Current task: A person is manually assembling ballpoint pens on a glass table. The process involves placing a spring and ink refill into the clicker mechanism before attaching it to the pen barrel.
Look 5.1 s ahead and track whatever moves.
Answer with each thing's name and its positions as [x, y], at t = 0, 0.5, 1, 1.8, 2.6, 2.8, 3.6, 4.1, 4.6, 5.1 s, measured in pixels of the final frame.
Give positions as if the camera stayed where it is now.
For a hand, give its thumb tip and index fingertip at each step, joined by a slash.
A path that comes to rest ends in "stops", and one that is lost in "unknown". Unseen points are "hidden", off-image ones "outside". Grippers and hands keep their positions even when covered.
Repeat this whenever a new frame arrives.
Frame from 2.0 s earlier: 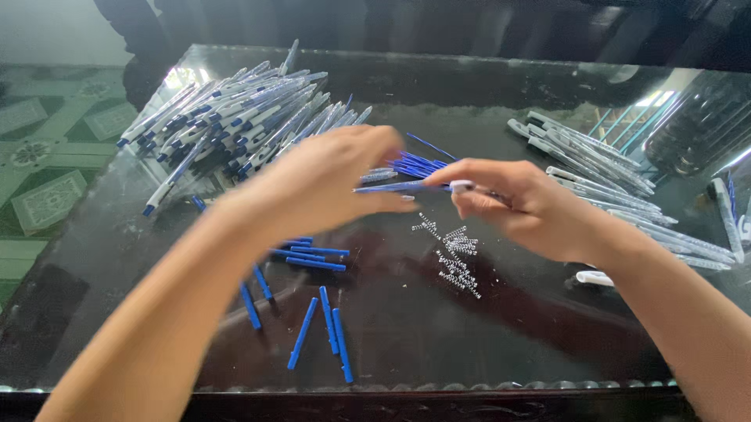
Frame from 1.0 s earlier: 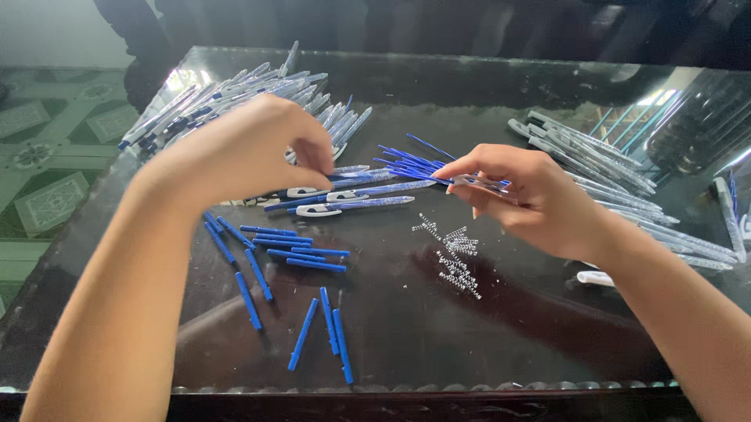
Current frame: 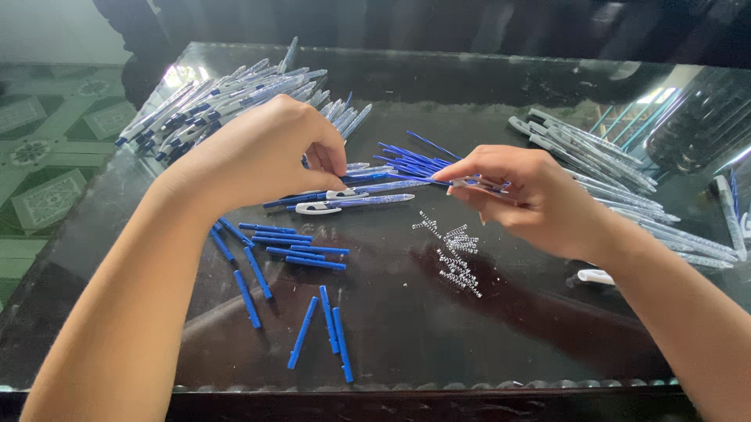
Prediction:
clear pen barrel with white clip: [483, 186] [485, 184] [472, 200] hidden hidden hidden hidden hidden hidden hidden
clear pen barrel with white clip: hidden hidden hidden [551, 146] [472, 183] [469, 187] [464, 197] [509, 141] [502, 150] [507, 156]
blue clicker tube: [352, 178] [417, 180] [432, 199] hidden hidden hidden hidden hidden hidden hidden
small metal spring: hidden hidden hidden hidden [423, 215] [434, 210] [434, 197] hidden hidden hidden
left hand: [338, 188]/[331, 188] [392, 183]/[390, 181] [436, 205]/[404, 209] [299, 164]/[262, 159] [412, 211]/[404, 209] [418, 203]/[409, 204] [428, 200]/[432, 197] [429, 178]/[423, 187] [413, 184]/[414, 164] [408, 168]/[407, 184]
right hand: [462, 195]/[434, 183] [459, 196]/[439, 156] [464, 214]/[441, 164] [538, 150]/[544, 140] [464, 180]/[473, 187] [464, 185]/[474, 195] [450, 215]/[440, 211] [480, 162]/[491, 160] [486, 158]/[489, 158] [489, 165]/[479, 165]

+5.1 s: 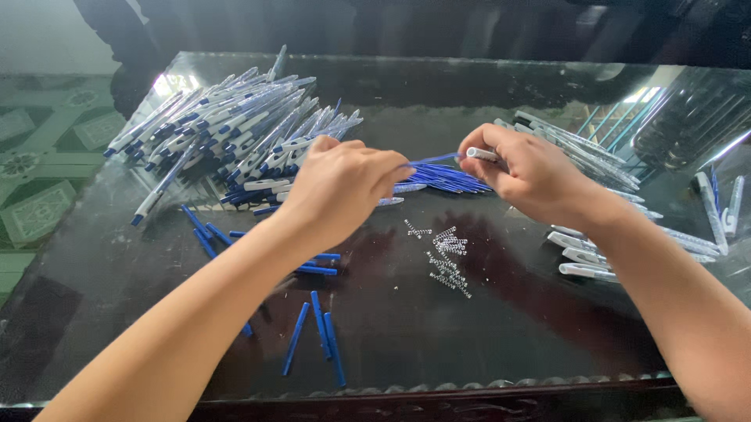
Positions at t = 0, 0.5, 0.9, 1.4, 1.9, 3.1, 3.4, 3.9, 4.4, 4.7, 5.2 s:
clear pen barrel with white clip: [493, 157] [476, 174] [456, 203] [460, 198] [464, 199] [458, 193] [457, 193] [456, 190] hidden hidden hidden
clear pen barrel with white clip: [516, 133] [516, 133] [516, 133] [516, 133] [516, 133] [516, 133] [516, 133] [516, 133] [519, 136] [508, 129] [466, 169]
blue clicker tube: [222, 237] [222, 237] [225, 238] [230, 240] [356, 206] [413, 184] [419, 194] hidden hidden hidden hidden
thin blue ink refill: [428, 159] [429, 172] [404, 203] [413, 203] [410, 201] hidden hidden hidden hidden hidden hidden
left hand: [397, 171]/[396, 186] [401, 173]/[384, 196] [406, 232]/[371, 220] [234, 238]/[245, 230] [324, 209]/[326, 218] [408, 193]/[406, 185] [422, 204]/[399, 198] [422, 196]/[418, 203] [255, 142]/[218, 144] [353, 160]/[355, 149] [401, 223]/[396, 220]
right hand: [476, 166]/[466, 167] [450, 187]/[448, 172] [438, 215]/[421, 201] [447, 210]/[433, 200] [450, 208]/[431, 197] [446, 197]/[428, 179] [448, 206]/[428, 167] [444, 210]/[425, 165] [524, 148]/[522, 134] [524, 136]/[517, 131] [478, 171]/[465, 180]

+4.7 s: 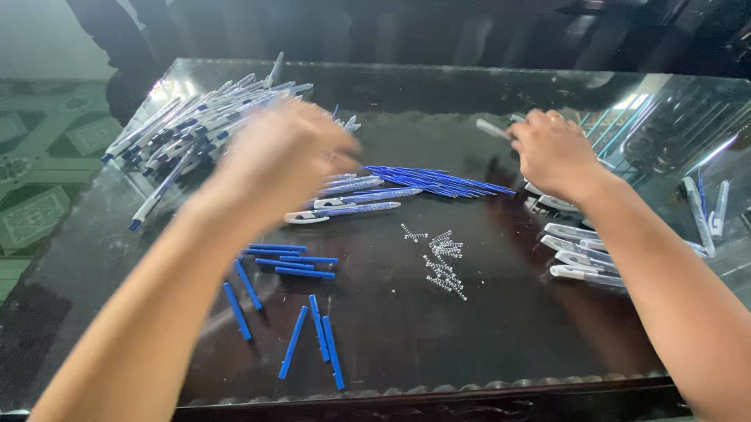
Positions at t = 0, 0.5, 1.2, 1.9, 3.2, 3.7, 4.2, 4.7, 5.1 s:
clear pen barrel with white clip: [502, 134] [461, 173] [449, 199] [451, 189] [488, 162] [492, 165] [495, 154] [491, 157] [448, 197]
thin blue ink refill: hidden hidden hidden hidden [428, 169] [421, 179] [419, 141] [422, 150] [397, 196]
small metal spring: [408, 232] [407, 226] [412, 204] [416, 189] hidden hidden hidden hidden hidden
left hand: [351, 164]/[353, 152] [398, 226]/[393, 223] [397, 198]/[392, 202] [405, 180]/[404, 184] [405, 170]/[402, 182] [398, 187]/[408, 179] [400, 138]/[404, 169] [404, 146]/[403, 177] [407, 235]/[357, 231]
right hand: [518, 141]/[511, 136] [473, 175]/[461, 184] [446, 202]/[443, 213] [452, 187]/[455, 214] [470, 181]/[476, 177] [459, 178]/[457, 183] [465, 162]/[448, 164] [466, 168]/[445, 162] [450, 199]/[410, 195]

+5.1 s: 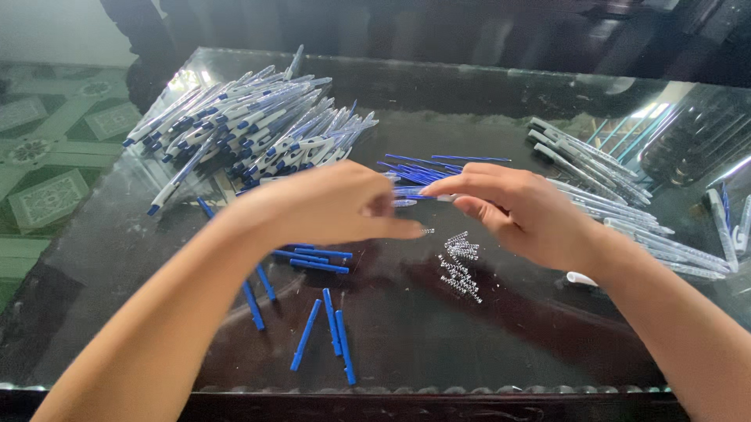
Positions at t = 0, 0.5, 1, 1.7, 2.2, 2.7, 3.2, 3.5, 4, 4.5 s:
clear pen barrel with white clip: [467, 199] hidden hidden hidden [464, 198] [466, 197] [467, 199] [433, 136] hidden hidden
clear pen barrel with white clip: hidden hidden hidden hidden hidden hidden hidden hidden [553, 158] [510, 157]
blue clicker tube: hidden [298, 232] [371, 210] [385, 209] [416, 199] [426, 196] hidden hidden hidden hidden
thin blue ink refill: [413, 196] [410, 212] [408, 214] [411, 208] hidden hidden hidden hidden hidden hidden
left hand: [422, 236]/[371, 230] [272, 231]/[283, 233] [349, 214]/[350, 215] [355, 213]/[357, 217] [397, 202]/[403, 212] [433, 205]/[390, 203] [436, 207]/[420, 217] [298, 138]/[323, 148] [270, 158]/[237, 164] [389, 189]/[374, 184]
right hand: [467, 201]/[427, 196] [493, 218]/[413, 211] [499, 222]/[415, 212] [495, 220]/[420, 205] [459, 213]/[435, 182] [467, 210]/[445, 169] [472, 207]/[447, 168] [492, 174]/[484, 130] [556, 163]/[554, 155] [492, 163]/[495, 148]

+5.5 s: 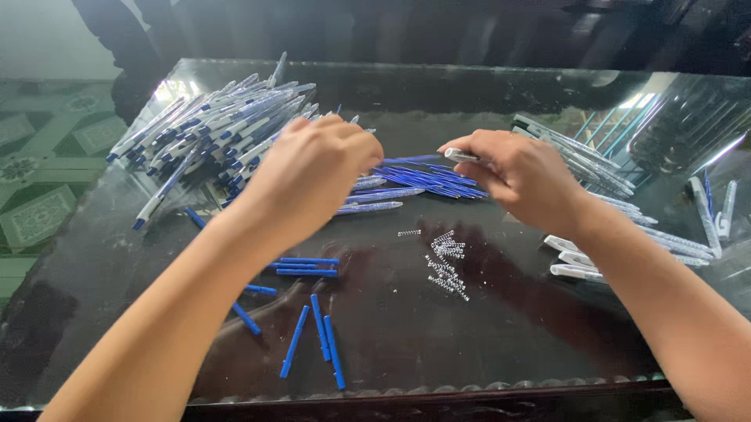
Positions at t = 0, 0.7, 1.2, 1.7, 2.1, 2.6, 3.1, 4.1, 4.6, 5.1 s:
clear pen barrel with white clip: [472, 159] [464, 172] [449, 190] [509, 165] [488, 195] [467, 199] [469, 194] [496, 162] [474, 195] [474, 205]
thin blue ink refill: [411, 158] [414, 166] [414, 188] [437, 176] [433, 133] [433, 122] [429, 109] [427, 154] [388, 194] [396, 202]
small metal spring: [408, 233] [408, 233] [408, 233] [408, 233] [428, 206] [427, 202] hidden hidden hidden hidden
left hand: [363, 161]/[364, 170] [377, 165]/[370, 179] [401, 193]/[393, 194] [414, 234]/[385, 211] [421, 212]/[383, 192] [423, 210]/[379, 187] [431, 179]/[363, 170] [393, 147]/[340, 172] [385, 207]/[340, 206] [268, 237]/[269, 247]
right hand: [458, 166]/[450, 153] [453, 177]/[436, 162] [449, 192]/[420, 185] [497, 183]/[475, 175] [475, 213]/[448, 200] [453, 214]/[425, 203] [447, 199]/[423, 186] [481, 168]/[451, 157] [457, 200]/[424, 190] [455, 211]/[422, 199]

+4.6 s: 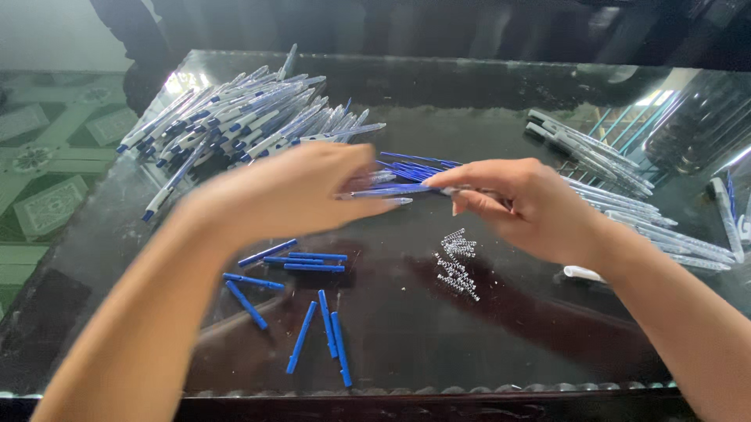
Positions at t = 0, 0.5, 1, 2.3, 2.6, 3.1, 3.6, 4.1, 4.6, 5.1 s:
clear pen barrel with white clip: [481, 193] [481, 204] [481, 206] [468, 191] [468, 202] [467, 202] hidden hidden hidden hidden
clear pen barrel with white clip: [566, 148] [566, 148] [566, 148] [566, 148] [566, 148] [566, 148] [566, 148] [557, 144] [504, 208] [498, 212]
blue clicker tube: [268, 252] [266, 251] [357, 210] [419, 189] [426, 197] hidden hidden hidden hidden hidden
thin blue ink refill: [393, 191] [401, 199] [404, 202] hidden hidden hidden hidden hidden hidden hidden
small metal spring: hidden hidden hidden hidden hidden hidden hidden hidden [458, 234] [440, 226]
left hand: [390, 205]/[344, 203] [271, 232]/[272, 242] [317, 217]/[319, 220] [418, 204]/[420, 193] [432, 208]/[392, 211] [437, 211]/[415, 224] [286, 118]/[260, 145] [346, 179]/[350, 167] [449, 244]/[452, 238] [428, 233]/[428, 225]
right hand: [464, 198]/[430, 187] [461, 209]/[427, 197] [462, 208]/[424, 198] [452, 202]/[446, 178] [451, 205]/[445, 185] [461, 196]/[448, 184] [560, 128]/[560, 104] [554, 144]/[555, 139] [476, 223]/[460, 213] [461, 234]/[450, 231]

